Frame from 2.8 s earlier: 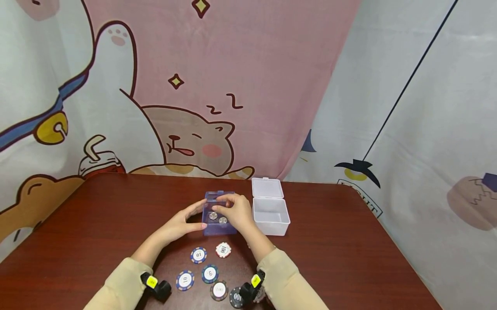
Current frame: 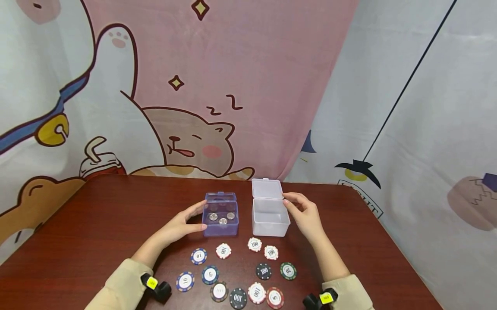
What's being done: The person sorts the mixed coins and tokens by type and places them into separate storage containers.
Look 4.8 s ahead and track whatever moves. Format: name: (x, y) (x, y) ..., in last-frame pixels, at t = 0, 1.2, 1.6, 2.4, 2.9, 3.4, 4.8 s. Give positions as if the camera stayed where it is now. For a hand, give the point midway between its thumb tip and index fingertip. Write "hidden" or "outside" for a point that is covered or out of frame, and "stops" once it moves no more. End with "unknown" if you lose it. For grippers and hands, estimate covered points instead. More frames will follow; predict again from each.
right hand: (289, 199) (294, 209) stops

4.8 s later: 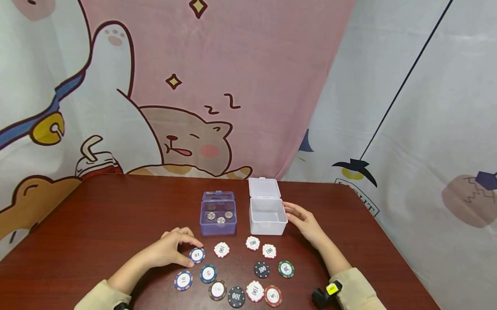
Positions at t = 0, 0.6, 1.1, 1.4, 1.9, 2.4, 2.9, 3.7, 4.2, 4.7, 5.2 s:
blue and white poker chip marked 10: (197, 255) (195, 256) (193, 253) (198, 252) (209, 244) (224, 237) (238, 227) (253, 211) (260, 203) (263, 205) (262, 208)
left hand: (204, 258) (202, 260) (200, 257) (204, 255) (216, 247) (231, 241) (244, 230) (260, 214) (267, 205) (269, 207) (270, 209)

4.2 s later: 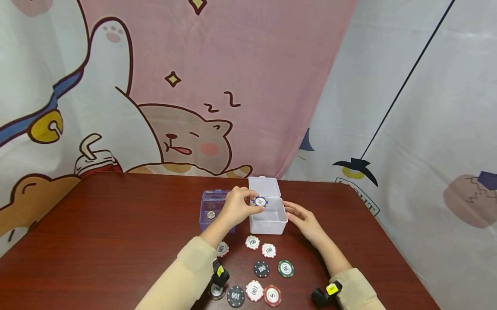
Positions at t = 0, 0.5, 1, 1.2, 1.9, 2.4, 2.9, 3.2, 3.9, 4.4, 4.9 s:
blue and white poker chip marked 10: (260, 202) (262, 204) (262, 207) (263, 207) (259, 213) (257, 217) stops
left hand: (267, 204) (269, 206) (270, 209) (270, 209) (274, 206) (276, 215) (278, 235) (277, 247) (270, 269) stops

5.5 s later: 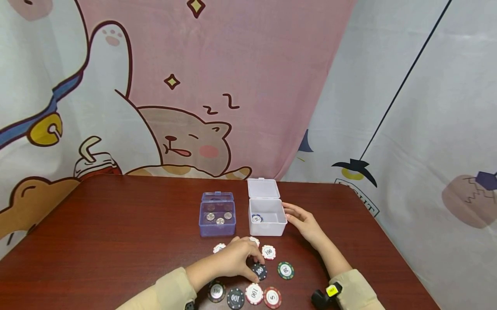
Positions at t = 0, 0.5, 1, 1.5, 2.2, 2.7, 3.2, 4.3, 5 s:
black poker chip marked 100: (259, 272) (259, 267) (263, 253) (264, 238) (260, 217) (261, 211) (262, 209) (260, 219) (260, 219)
left hand: (266, 276) (267, 271) (271, 257) (272, 241) (269, 219) (269, 213) (270, 210) (269, 209) (273, 209)

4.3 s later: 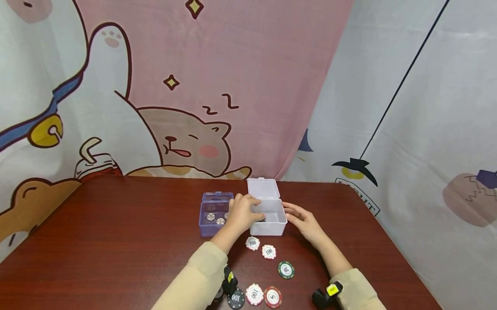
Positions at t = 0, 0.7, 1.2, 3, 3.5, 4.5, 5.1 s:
left hand: (269, 209) (273, 209) (279, 222) (278, 255) (279, 256) (279, 260) (282, 253)

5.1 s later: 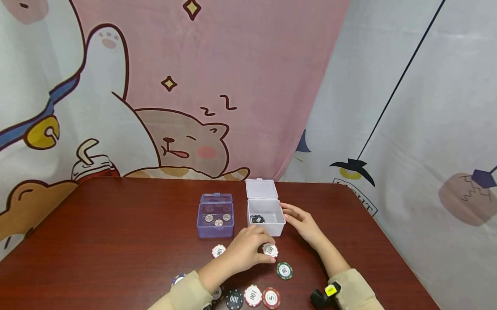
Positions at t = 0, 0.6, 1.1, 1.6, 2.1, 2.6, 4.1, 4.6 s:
white poker chip marked 100: (270, 250) (271, 242) (268, 230) (264, 215) (264, 211) (263, 211) (265, 218) (265, 218)
left hand: (281, 253) (281, 245) (278, 233) (275, 217) (274, 211) (273, 211) (279, 214) (289, 227)

